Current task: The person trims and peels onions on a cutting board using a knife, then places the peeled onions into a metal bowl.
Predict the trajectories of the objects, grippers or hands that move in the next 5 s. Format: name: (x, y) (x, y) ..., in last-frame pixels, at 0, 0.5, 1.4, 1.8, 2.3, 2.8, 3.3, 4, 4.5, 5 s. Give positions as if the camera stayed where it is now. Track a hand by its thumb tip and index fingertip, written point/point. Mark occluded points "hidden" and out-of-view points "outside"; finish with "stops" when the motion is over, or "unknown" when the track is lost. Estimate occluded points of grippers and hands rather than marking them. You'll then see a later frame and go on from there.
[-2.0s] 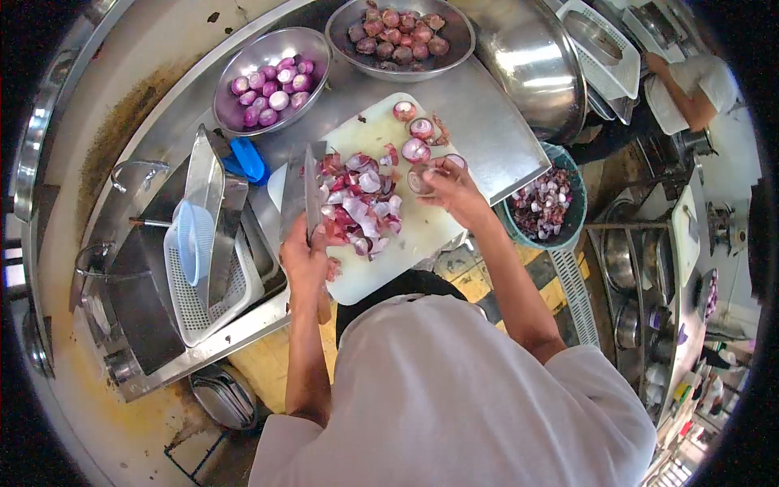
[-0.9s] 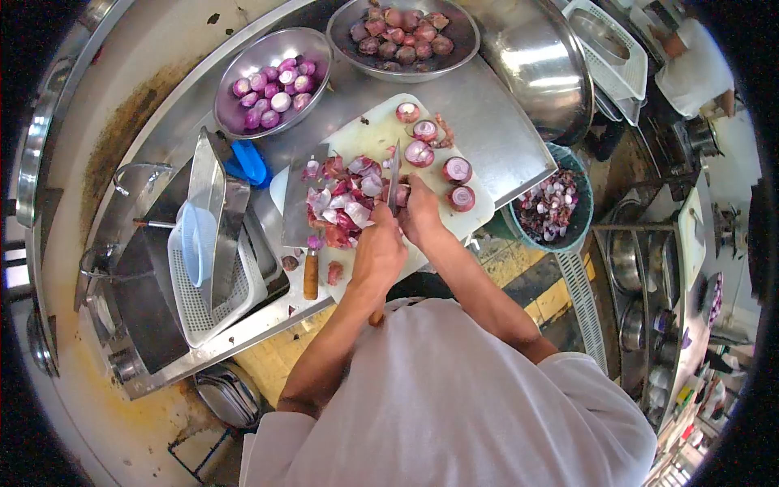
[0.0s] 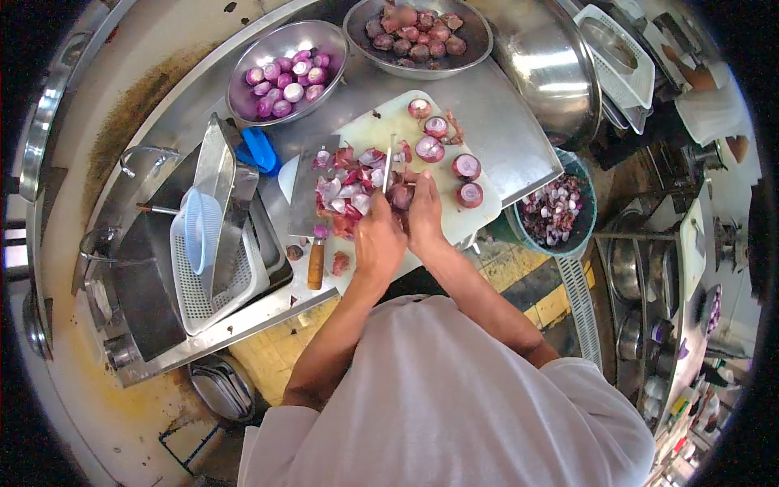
narrow knife with wooden handle: (386, 183) (387, 190) (364, 185) (380, 193) (404, 198) (396, 192) (369, 185) (345, 177) (327, 180) (292, 218)
trimmed red onion: (400, 196) (403, 203) (412, 208) (416, 205) (410, 211) (405, 215) (404, 221) (422, 212) (429, 194) hidden
left hand: (393, 214)/(380, 192) (387, 219)/(385, 204) (369, 211)/(375, 195) (372, 218)/(378, 202) (389, 221)/(396, 188) (386, 214)/(387, 204) (370, 204)/(371, 202) (356, 193)/(358, 185) (334, 200)/(332, 180) (304, 232)/(304, 223)
right hand: (427, 171)/(402, 173) (427, 177)/(403, 179) (427, 202)/(408, 181) (424, 218)/(409, 192) (422, 205)/(403, 192) (408, 219)/(398, 203) (409, 230)/(399, 200) (435, 209)/(418, 196) (447, 180)/(422, 179) (456, 144)/(466, 117)

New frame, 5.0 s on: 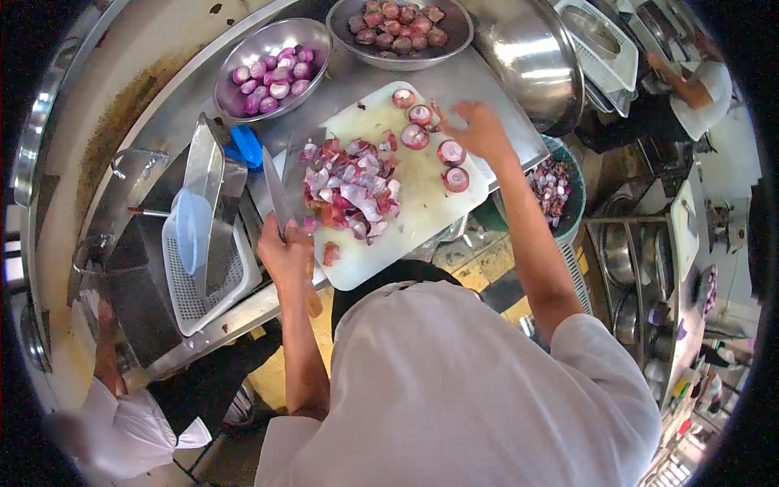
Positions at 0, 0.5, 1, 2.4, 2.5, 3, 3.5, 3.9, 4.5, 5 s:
narrow knife with wooden handle: (281, 207) (363, 191) (434, 168) (422, 167) (431, 171) (410, 170) (395, 165) (364, 149) (337, 146) (321, 146)
trimmed red onion: (452, 153) (466, 149) (439, 166) (427, 186) (426, 189) (430, 195) (429, 196) (430, 200) (433, 193) (453, 193)
left hand: (293, 221)/(293, 212) (366, 206)/(367, 197) (426, 198)/(423, 190) (420, 191)/(421, 182) (424, 192)/(424, 186) (406, 197)/(408, 189) (401, 184)/(402, 179) (376, 171)/(373, 158) (349, 165)/(346, 154) (334, 164)/(334, 153)
right hand: (439, 129)/(448, 103) (481, 130)/(458, 131) (469, 138)/(443, 146) (468, 158)/(438, 171) (466, 160)/(437, 172) (453, 164)/(428, 176) (440, 200)/(430, 178) (437, 203)/(432, 183) (451, 200)/(434, 171) (478, 190)/(449, 173)

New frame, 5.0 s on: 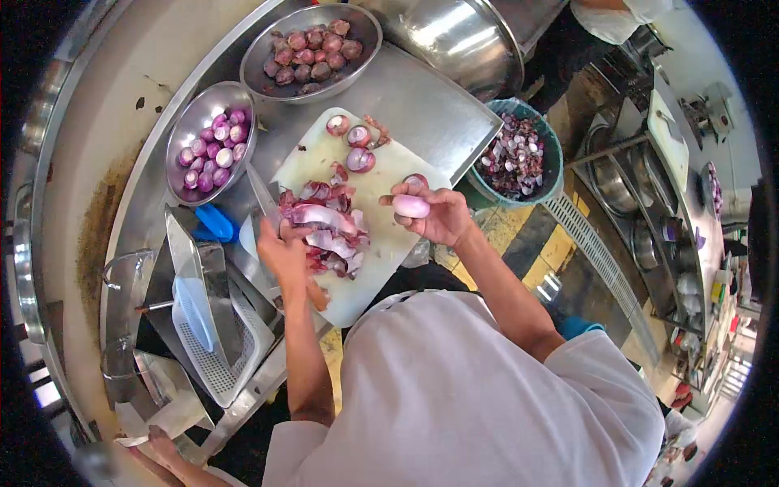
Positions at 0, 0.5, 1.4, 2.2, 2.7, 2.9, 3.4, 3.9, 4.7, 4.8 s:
narrow knife with wooden handle: (270, 209) (245, 230) (389, 200) (391, 189) (357, 190) (363, 190) (373, 194) (384, 199) (337, 198) (336, 199)
trimmed red onion: (410, 206) (266, 148) hidden (218, 152) stops
trimmed red onion: (416, 183) (416, 183) (411, 176) (400, 189) (400, 191) (400, 193) (397, 201) (399, 204) stops
left hand: (288, 221)/(285, 211) (265, 240)/(251, 224) (386, 231)/(382, 219) (393, 219)/(385, 207) (376, 218)/(361, 196) (369, 213)/(356, 185) (372, 212)/(367, 186) (379, 220)/(379, 198) (345, 221)/(341, 208) (341, 220)/(334, 199)
right hand: (427, 199)/(394, 192) (322, 135)/(308, 137) (427, 146)/(400, 159) (420, 154)/(392, 173) (423, 162)/(395, 182) (421, 162)/(393, 183) (388, 203)/(382, 190) (394, 216)/(387, 196) stops

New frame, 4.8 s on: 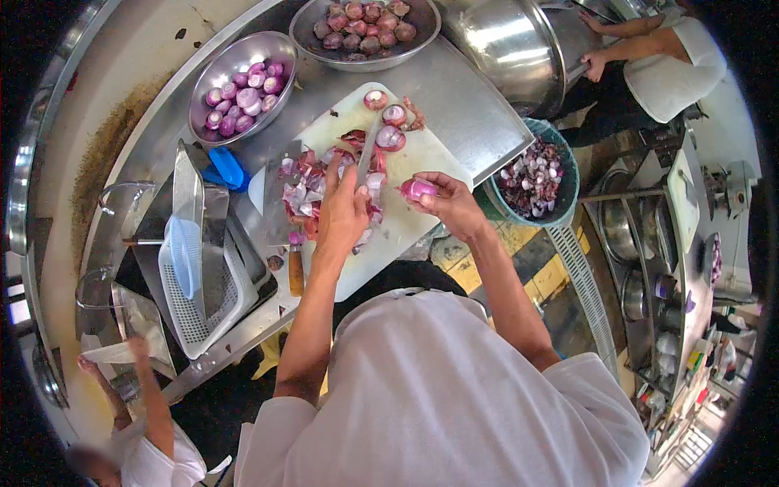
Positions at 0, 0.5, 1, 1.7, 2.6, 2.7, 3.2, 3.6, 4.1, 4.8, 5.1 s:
narrow knife with wooden handle: (363, 168) (384, 179) (358, 172) (287, 205) (404, 175) (406, 174) (379, 167) (395, 162) (384, 161) (386, 164) (387, 168)
trimmed red onion: (420, 190) (411, 199) (414, 191) (302, 62) (322, 105) stops
trimmed red onion: (391, 138) (391, 138) (391, 138) (388, 136) (415, 167) (416, 170) (421, 172) (419, 177) (419, 178) (414, 183) (418, 185)
left hand: (362, 191)/(360, 167) (385, 198)/(388, 177) (356, 192)/(358, 175) (302, 213)/(294, 196) (401, 204)/(397, 192) (403, 202)/(399, 190) (393, 194)/(385, 172) (400, 182)/(399, 162) (385, 181)/(388, 163) (388, 185)/(390, 175) (389, 187)/(393, 175)
right hand: (418, 198)/(416, 176) (409, 205)/(403, 185) (419, 191)/(407, 176) (388, 149)/(378, 129) (438, 138)/(421, 146) (439, 143)/(419, 152) (454, 148)/(431, 157) (446, 151)/(424, 158) (429, 179)/(418, 164) (419, 186)/(411, 169) (412, 191)/(415, 170)

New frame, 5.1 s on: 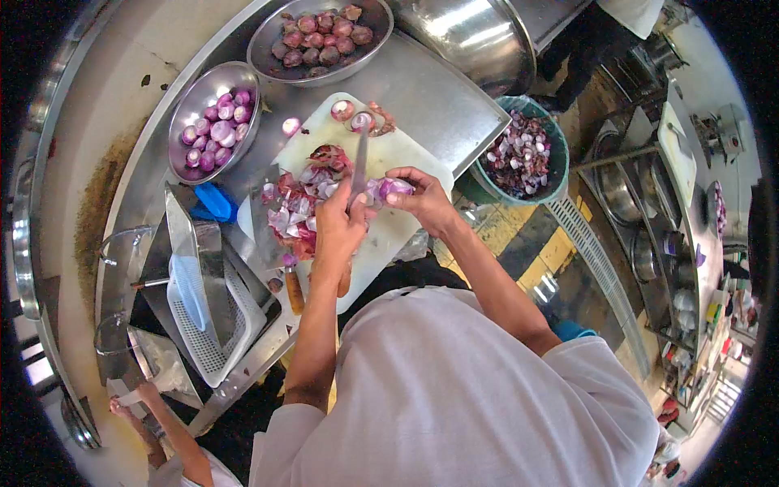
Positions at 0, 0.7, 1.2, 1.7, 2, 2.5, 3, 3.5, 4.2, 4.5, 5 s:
narrow knife with wooden handle: (358, 180) (364, 183) (389, 184) (351, 172) (321, 169) (281, 198) (280, 212) (375, 189) (389, 177) (375, 177) (355, 170)
trimmed red onion: (394, 190) (397, 202) (399, 191) (394, 191) (397, 177) (241, 92) hidden hidden hidden hidden hidden
trimmed red onion: (363, 122) (363, 122) (363, 122) (363, 122) (363, 122) (361, 122) (358, 121) (393, 156) (396, 174) (391, 176) (386, 179)
left hand: (364, 199)/(366, 185) (367, 199)/(367, 196) (379, 200)/(382, 192) (357, 188)/(360, 183) (331, 184)/(333, 177) (293, 209)/(290, 195) (291, 220)/(297, 221) (371, 214)/(370, 207) (392, 203)/(384, 200) (386, 204)/(375, 183) (362, 199)/(359, 186)
right hand: (387, 198)/(388, 176) (402, 205)/(386, 186) (390, 193)/(385, 181) (406, 182)/(383, 178) (414, 158)/(386, 167) (306, 85)/(296, 89) (356, 127)/(351, 113) (410, 128)/(381, 143) (419, 140)/(395, 157) (416, 141)/(400, 156) (385, 174)/(380, 167)

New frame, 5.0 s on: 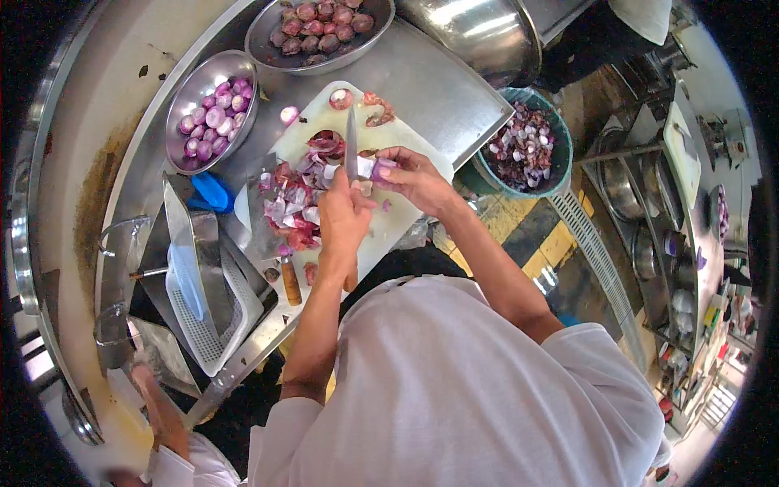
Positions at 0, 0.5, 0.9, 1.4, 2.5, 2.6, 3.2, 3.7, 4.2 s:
narrow knife with wooden handle: (352, 161) (371, 169) (359, 161) (350, 162) (318, 167) (297, 176) (241, 241) (253, 242) (292, 215)
left hand: (359, 191)/(356, 177) (365, 186)/(364, 159) (359, 194)/(359, 180) (349, 185)/(354, 181) (327, 193)/(323, 178) (308, 200)/(302, 183) (267, 253)/(255, 236) (276, 252)/(273, 242) (301, 229)/(302, 221)
right hand: (382, 165)/(377, 157) (395, 168)/(382, 155) (393, 174)/(378, 165) (389, 181)/(376, 166) (387, 168)/(374, 166) (378, 149)/(371, 152) (281, 125)/(280, 108) (253, 102)/(258, 85) (348, 91)/(344, 93)

